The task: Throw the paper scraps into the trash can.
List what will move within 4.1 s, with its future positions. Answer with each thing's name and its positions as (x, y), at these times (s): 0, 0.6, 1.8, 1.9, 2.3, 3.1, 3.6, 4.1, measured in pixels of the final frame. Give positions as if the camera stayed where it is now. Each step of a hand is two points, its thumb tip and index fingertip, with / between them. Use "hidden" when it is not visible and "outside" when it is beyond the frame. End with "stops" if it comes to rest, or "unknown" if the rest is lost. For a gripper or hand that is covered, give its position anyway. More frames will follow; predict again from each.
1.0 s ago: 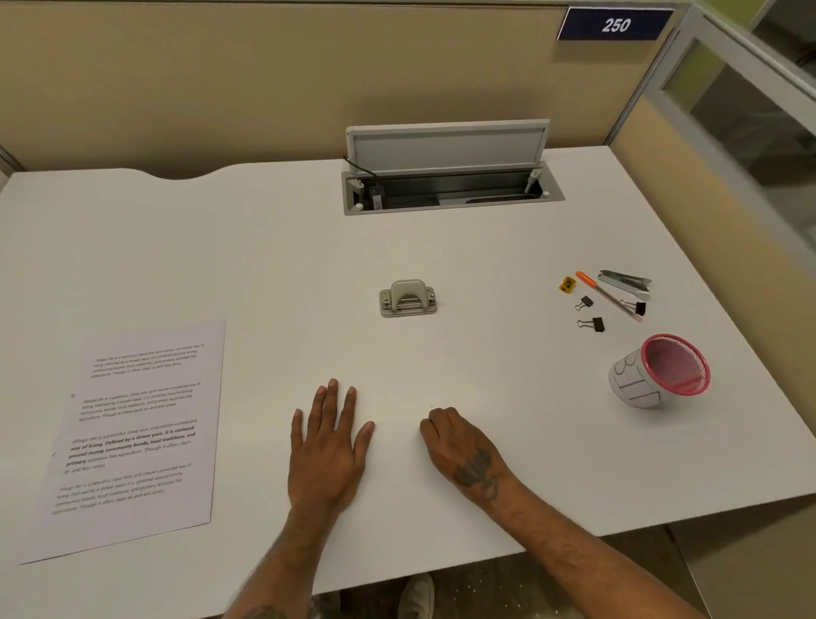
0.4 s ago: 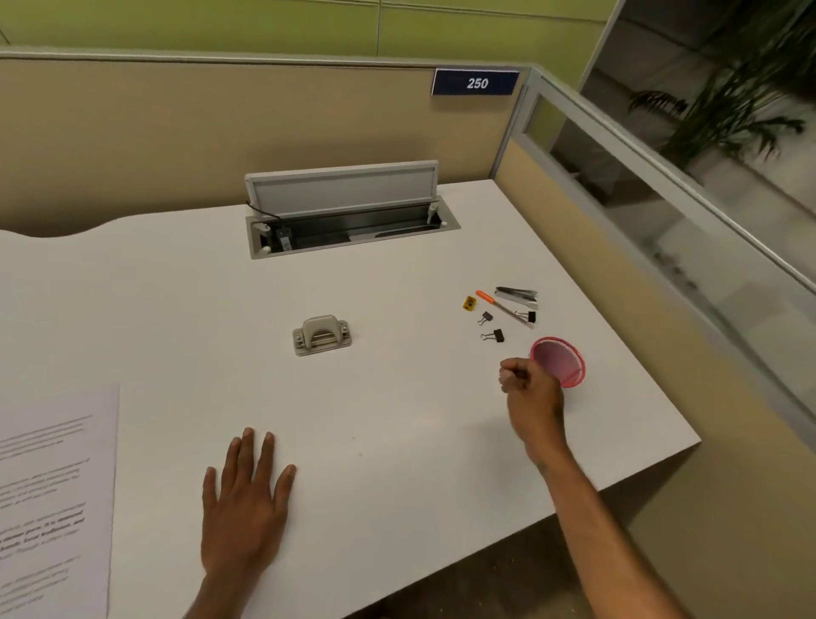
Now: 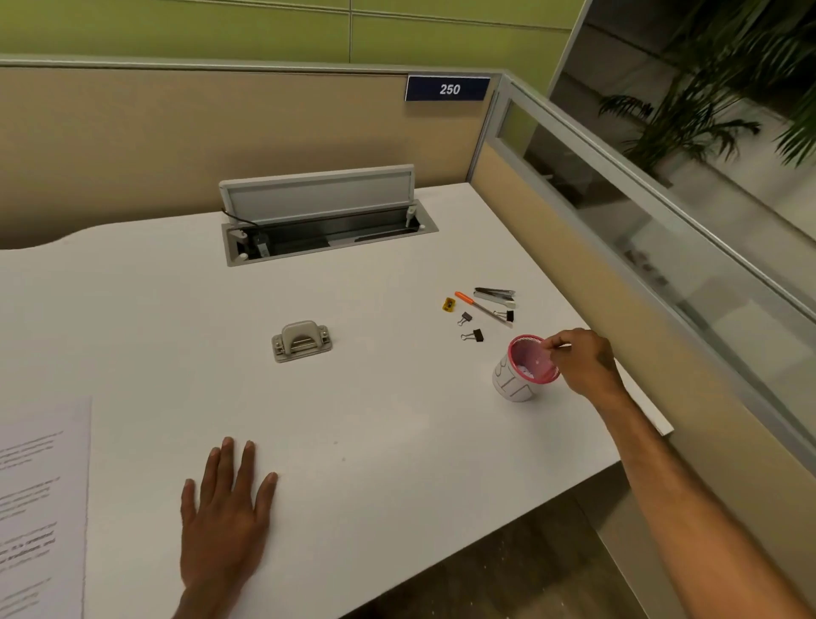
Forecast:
tiny white paper scrap: (342, 459) (342, 459) (342, 459) (342, 459) (340, 463) (351, 446) (516, 334) hidden
right hand: (558, 352)/(543, 350) (555, 345)/(540, 339) (352, 471)/(347, 443) (356, 462)/(353, 444) (344, 461)/(346, 463) (359, 439)/(359, 449) (517, 341)/(516, 335) (549, 348)/(539, 345)

